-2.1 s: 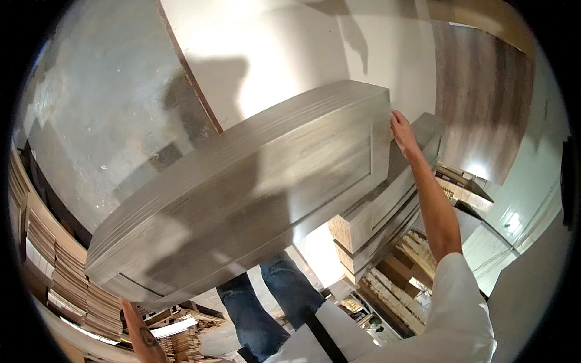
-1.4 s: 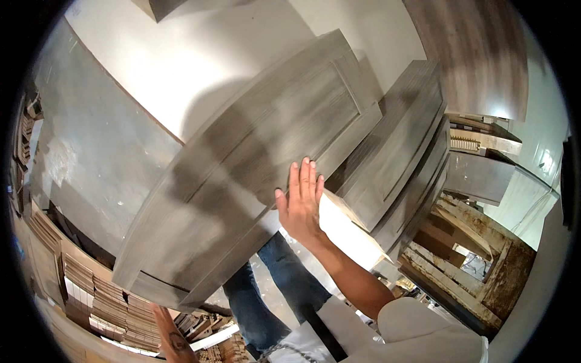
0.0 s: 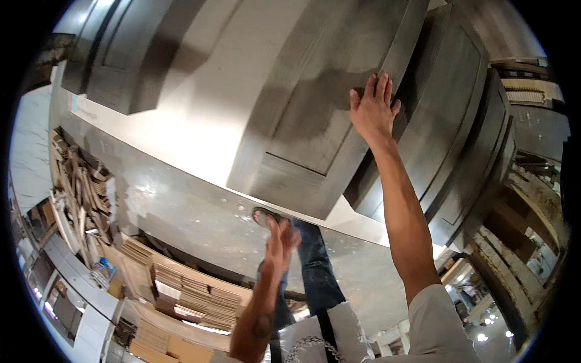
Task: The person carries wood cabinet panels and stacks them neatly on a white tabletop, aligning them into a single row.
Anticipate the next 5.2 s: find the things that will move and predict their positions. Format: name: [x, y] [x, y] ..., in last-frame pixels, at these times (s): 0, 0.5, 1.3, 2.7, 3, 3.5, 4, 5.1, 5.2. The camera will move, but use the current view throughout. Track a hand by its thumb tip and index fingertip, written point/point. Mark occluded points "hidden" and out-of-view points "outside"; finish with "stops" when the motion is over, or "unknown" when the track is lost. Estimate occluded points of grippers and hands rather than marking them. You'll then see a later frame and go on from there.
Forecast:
stack of gray wood cabinet door panels: [327, 95] [329, 78] stops
left hand: [271, 221]/[287, 222] [229, 323]/[218, 322] [221, 217]/[207, 191] [264, 188]/[253, 173] [363, 229]/[366, 218] [370, 227]/[374, 215] [367, 223]/[374, 212] [381, 204]/[389, 189] [381, 203]/[389, 189]
right hand: [357, 94]/[377, 80] [310, 251]/[321, 250] [289, 265]/[293, 260] [372, 247]/[371, 243] [414, 238]/[414, 235] [409, 228]/[417, 228] [407, 228]/[416, 228] [418, 221]/[430, 217] [417, 218]/[429, 212]

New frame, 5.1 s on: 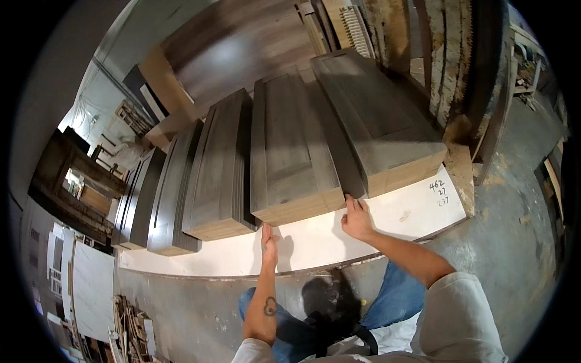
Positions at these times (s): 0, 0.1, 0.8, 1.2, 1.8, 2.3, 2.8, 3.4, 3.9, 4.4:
left hand: [274, 238]/[265, 220] [274, 238]/[264, 221] [268, 228]/[268, 230] [268, 235]/[269, 229] [273, 239]/[268, 237] [271, 236]/[266, 239] [273, 232]/[269, 234] [275, 228]/[271, 229] [276, 229]/[271, 232] [274, 229]/[267, 233]
right hand: [346, 216]/[349, 195] [342, 215]/[348, 195] [335, 206]/[343, 194] [334, 219]/[345, 204] [340, 224]/[348, 210] [342, 219]/[347, 207] [343, 213]/[349, 203] [348, 209]/[351, 205] stops

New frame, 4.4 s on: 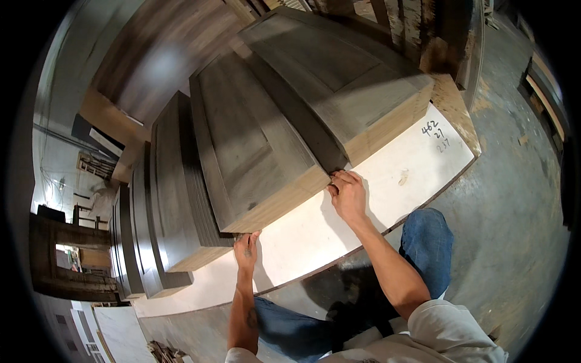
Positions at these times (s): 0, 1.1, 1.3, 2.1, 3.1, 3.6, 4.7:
left hand: [257, 232]/[252, 239] [259, 231]/[256, 229] [256, 233]/[255, 234] [251, 234]/[254, 236] [208, 263]/[191, 257] [201, 259]/[194, 251] [218, 288]/[211, 281]
right hand: [332, 187]/[332, 180] [336, 184]/[339, 177] [334, 186]/[335, 181] [329, 183]/[330, 179] [241, 249]/[247, 229] [234, 246]/[243, 223] [257, 270]/[256, 257]

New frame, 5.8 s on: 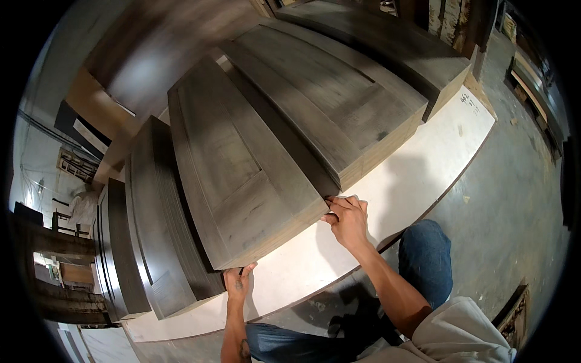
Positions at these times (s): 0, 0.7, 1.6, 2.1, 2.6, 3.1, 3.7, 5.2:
left hand: [253, 264]/[247, 262] [253, 260]/[241, 253] [243, 254]/[239, 248] [242, 258]/[240, 254] [246, 258]/[241, 250] [248, 257]/[239, 251] [246, 258]/[238, 253] [248, 259]/[232, 244]
right hand: [324, 217]/[328, 205] [322, 212]/[326, 205] [314, 208]/[318, 205] [312, 209]/[318, 201] [316, 213]/[320, 205] [322, 210]/[324, 206] [320, 211]/[321, 209] [327, 204]/[322, 185]

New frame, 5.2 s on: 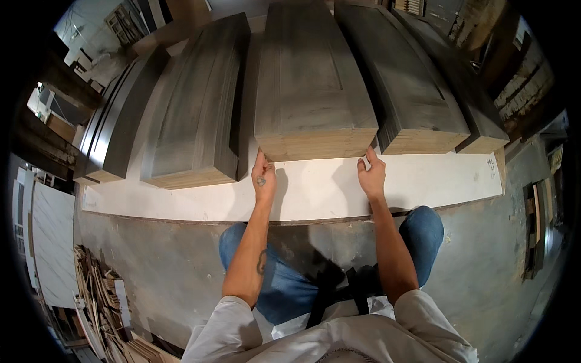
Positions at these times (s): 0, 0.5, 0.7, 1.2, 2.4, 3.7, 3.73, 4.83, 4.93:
left hand: [270, 167]/[265, 145] [272, 177]/[267, 147] [263, 179]/[260, 150] [265, 175]/[260, 146] [183, 199]/[171, 182] [180, 191]/[177, 174] [179, 192]/[177, 174] [183, 185]/[180, 186] [182, 185]/[180, 186]
right hand: [361, 161]/[366, 145] [365, 167]/[370, 150] [361, 172]/[367, 151] [363, 173]/[367, 152] [357, 200]/[367, 186] [244, 184]/[254, 162] [244, 184]/[253, 163] [238, 178]/[251, 172] [240, 178]/[250, 171]

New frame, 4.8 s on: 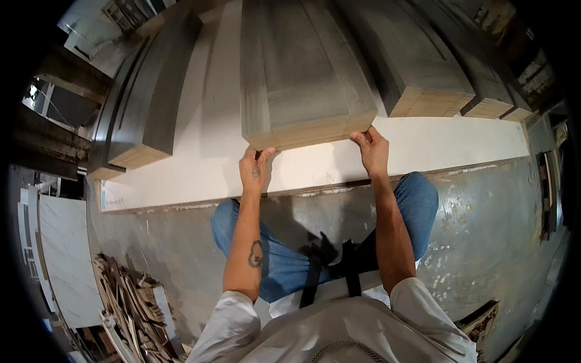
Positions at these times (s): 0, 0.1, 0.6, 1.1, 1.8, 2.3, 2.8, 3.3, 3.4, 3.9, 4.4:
left hand: [271, 148]/[262, 152] [272, 148]/[263, 151] [275, 150]/[263, 150] [279, 151]/[263, 150] [278, 152]/[264, 156] [280, 154]/[264, 155] [279, 154]/[264, 152] [235, 142]/[244, 129] [233, 136]/[241, 125] [228, 128]/[238, 124] [228, 134]/[238, 131]
right hand: [351, 133]/[358, 128] [353, 133]/[359, 127] [351, 133]/[359, 130] [352, 137]/[362, 130] [351, 138]/[363, 134] [352, 138]/[366, 139] [350, 138]/[360, 141] [362, 133]/[361, 120] [370, 121]/[360, 112] [356, 83]/[338, 97] [349, 84]/[334, 99]

